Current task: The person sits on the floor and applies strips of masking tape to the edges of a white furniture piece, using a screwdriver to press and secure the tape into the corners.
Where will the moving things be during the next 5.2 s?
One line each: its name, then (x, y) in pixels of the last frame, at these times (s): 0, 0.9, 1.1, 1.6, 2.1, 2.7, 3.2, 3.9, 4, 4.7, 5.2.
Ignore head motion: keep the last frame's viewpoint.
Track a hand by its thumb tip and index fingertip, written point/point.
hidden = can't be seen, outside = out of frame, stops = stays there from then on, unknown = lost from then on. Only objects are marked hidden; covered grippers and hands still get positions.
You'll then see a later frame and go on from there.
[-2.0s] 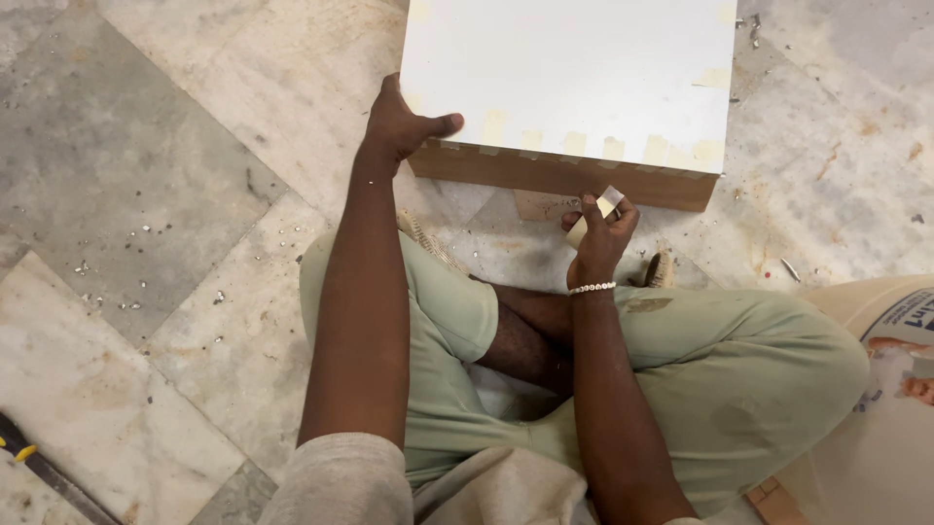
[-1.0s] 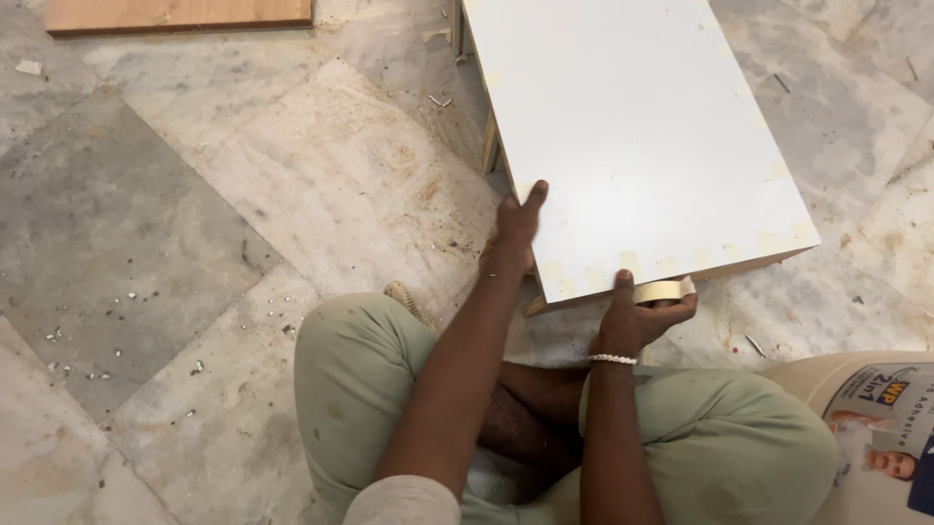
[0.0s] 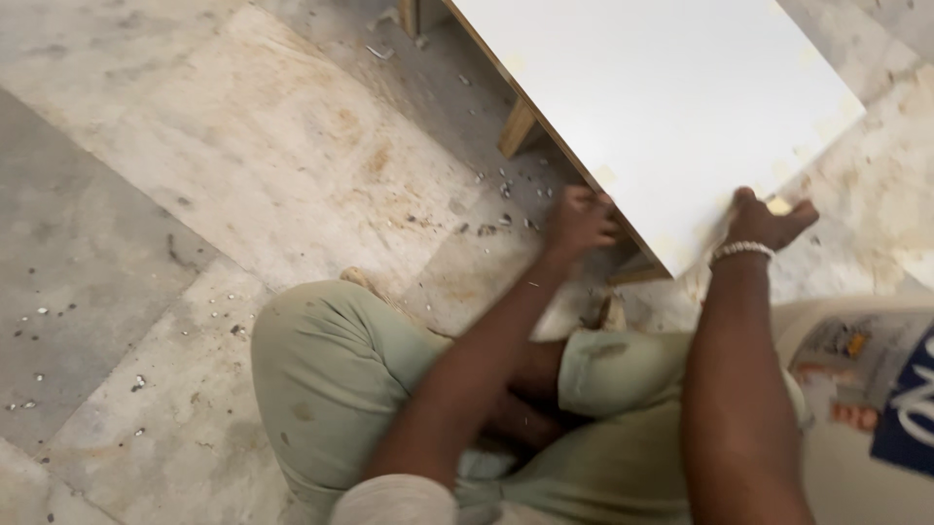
white wooden shelf unit: (671, 117) (919, 224) (890, 206) (702, 103) outside outside (543, 33) (500, 89) (511, 88) (529, 69) (522, 107)
masking tape roll: (778, 209) (677, 294) (692, 292) (640, 220) (624, 191) (606, 157) (617, 150) (551, 214) (548, 217) (608, 174) (552, 208)
left hand: (610, 192)/(594, 191) (626, 180)/(606, 177) (614, 80)/(576, 112) outside/(511, 16) (567, 58)/(530, 87) outside/(366, 19) (394, 41)/(358, 75) (468, 153)/(470, 155) (447, 150)/(448, 156) (501, 137)/(508, 152) (495, 151)/(482, 133)
right hand: (749, 192)/(808, 192) (725, 264)/(714, 266) (745, 272)/(724, 266) (686, 202)/(684, 192) (784, 165)/(772, 140) (641, 103)/(642, 116) (665, 107)/(651, 116) (562, 176)/(556, 172) (558, 178)/(553, 170) (611, 114)/(629, 117) (542, 198)/(557, 162)

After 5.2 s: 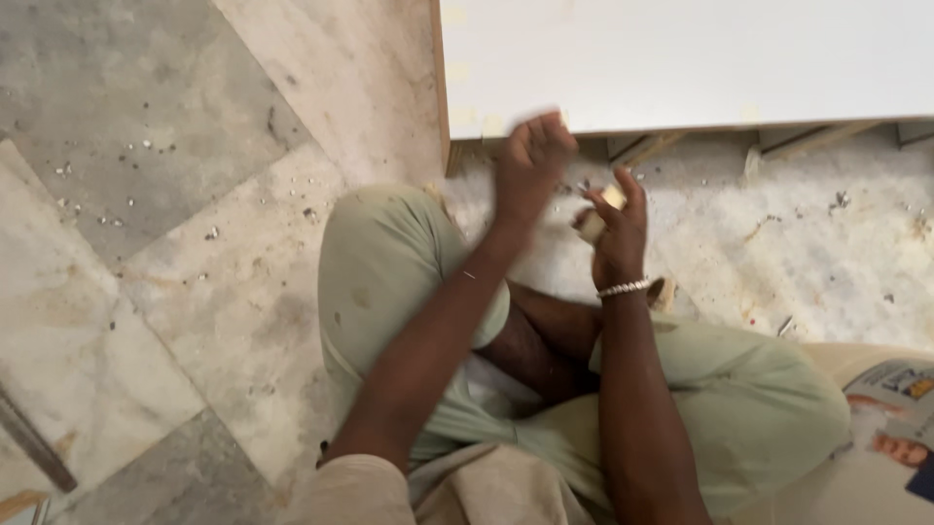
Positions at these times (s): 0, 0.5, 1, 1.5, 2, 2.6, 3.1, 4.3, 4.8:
masking tape roll: (601, 213) (513, 195) (499, 196) (515, 210) (506, 205) (527, 205) (499, 170) (220, 361) (200, 319)
metal file with black and yellow handle: (29, 435) (29, 435) (29, 435) (29, 435) (29, 435) (29, 435) (29, 435) outside outside
left hand: (570, 138)/(560, 115) (532, 147)/(510, 143) (520, 153)/(504, 149) (471, 141)/(483, 118) (470, 140)/(489, 110) (504, 105)/(504, 106) (493, 73)/(497, 68) (46, 382)/outside (132, 345)/(114, 358)
right hand: (596, 200)/(620, 167) (512, 209)/(556, 149) (519, 180)/(528, 148) (517, 197)/(517, 178) (513, 196)/(525, 165) (516, 203)/(532, 166) (474, 196)/(486, 137) (186, 374)/(165, 334) (176, 330)/(159, 298)

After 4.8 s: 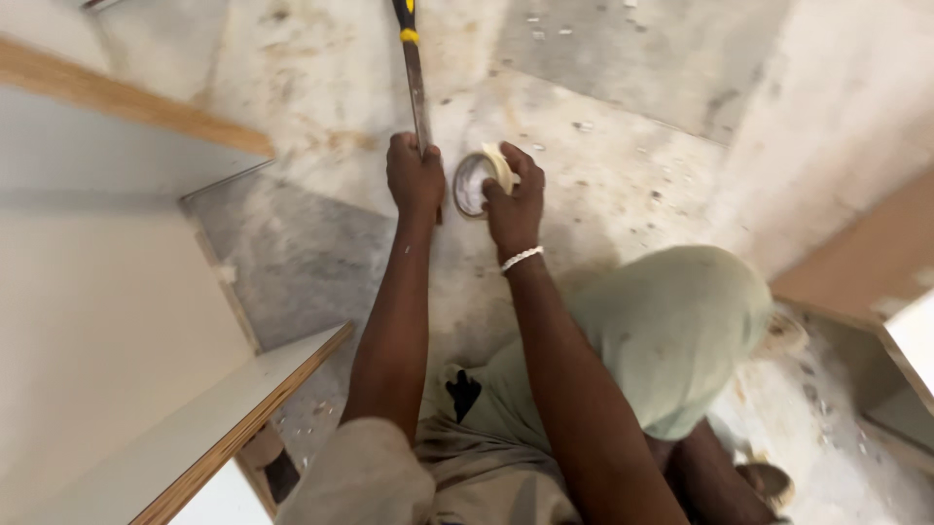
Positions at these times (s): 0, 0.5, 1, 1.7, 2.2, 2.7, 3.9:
masking tape roll: (483, 182) (933, 484) outside outside outside outside hidden
metal file with black and yellow handle: (416, 88) outside outside outside outside outside hidden
left hand: (433, 145)/(413, 139) (927, 478)/(929, 432) outside outside outside outside outside
right hand: (488, 188)/(505, 152) outside outside outside (887, 499)/(916, 511) outside (913, 428)/(933, 429)

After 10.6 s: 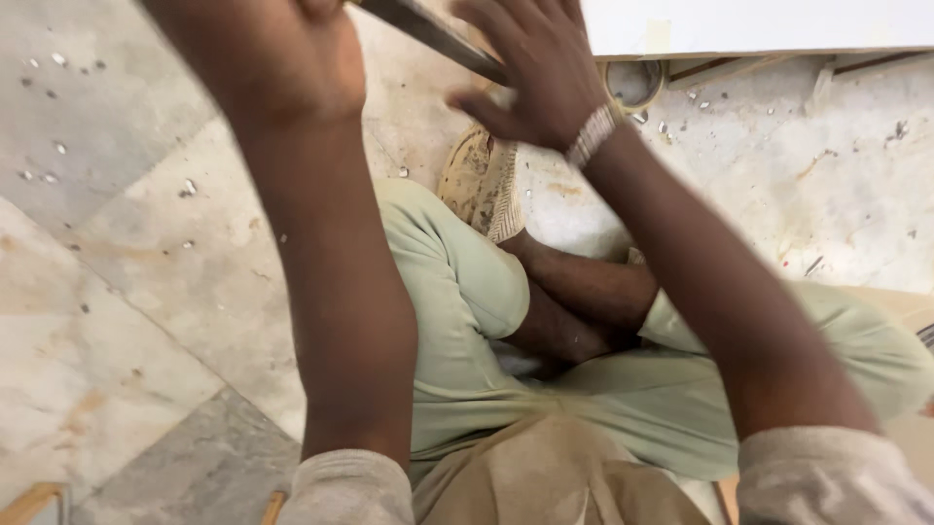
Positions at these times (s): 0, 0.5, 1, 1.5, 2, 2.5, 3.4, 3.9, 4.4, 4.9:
metal file with black and yellow handle: (423, 26) (383, 87) outside (362, 13) (359, 19) outside (818, 198) (425, 39) (499, 70) (298, 83)
right hand: (455, 103)/(473, 28) (537, 172)/(480, 140) (507, 20)/(450, 20) (473, 55)/(410, 65) (481, 59)/(431, 64) (441, 23)/(393, 37) (661, 185)/(649, 138) (574, 169)/(581, 147) (569, 183)/(545, 146) (387, 120)/(355, 66)

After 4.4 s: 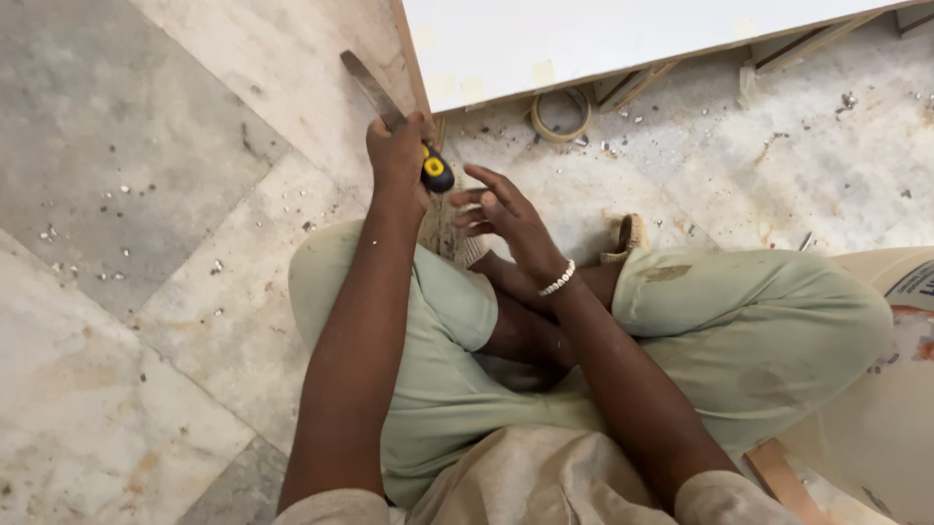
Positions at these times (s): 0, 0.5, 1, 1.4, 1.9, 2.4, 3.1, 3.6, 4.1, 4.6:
masking tape roll: (560, 112) (560, 112) (560, 112) (560, 112) (557, 103) (554, 95) (564, 145) (467, 161) (460, 151) (466, 153)
metal file with black and yellow handle: (394, 120) (231, 170) (94, 344) (138, 404) stops
left hand: (426, 118)/(413, 113) (280, 148)/(221, 152) (214, 307)/(195, 317) (194, 306)/(187, 283) (543, 51)/(531, 13) (539, 151)/(526, 146) (553, 131)/(547, 135) (456, 116)/(441, 107) (456, 115)/(445, 109) (440, 127)/(436, 124)
right hand: (487, 197)/(469, 171) (320, 182)/(283, 146) (239, 318)/(213, 314) (224, 312)/(210, 316) (554, 142)/(532, 112) (543, 128)/(545, 112) (581, 153)/(588, 129) (482, 174)/(507, 111) (463, 180)/(486, 111) (461, 190)/(485, 122)

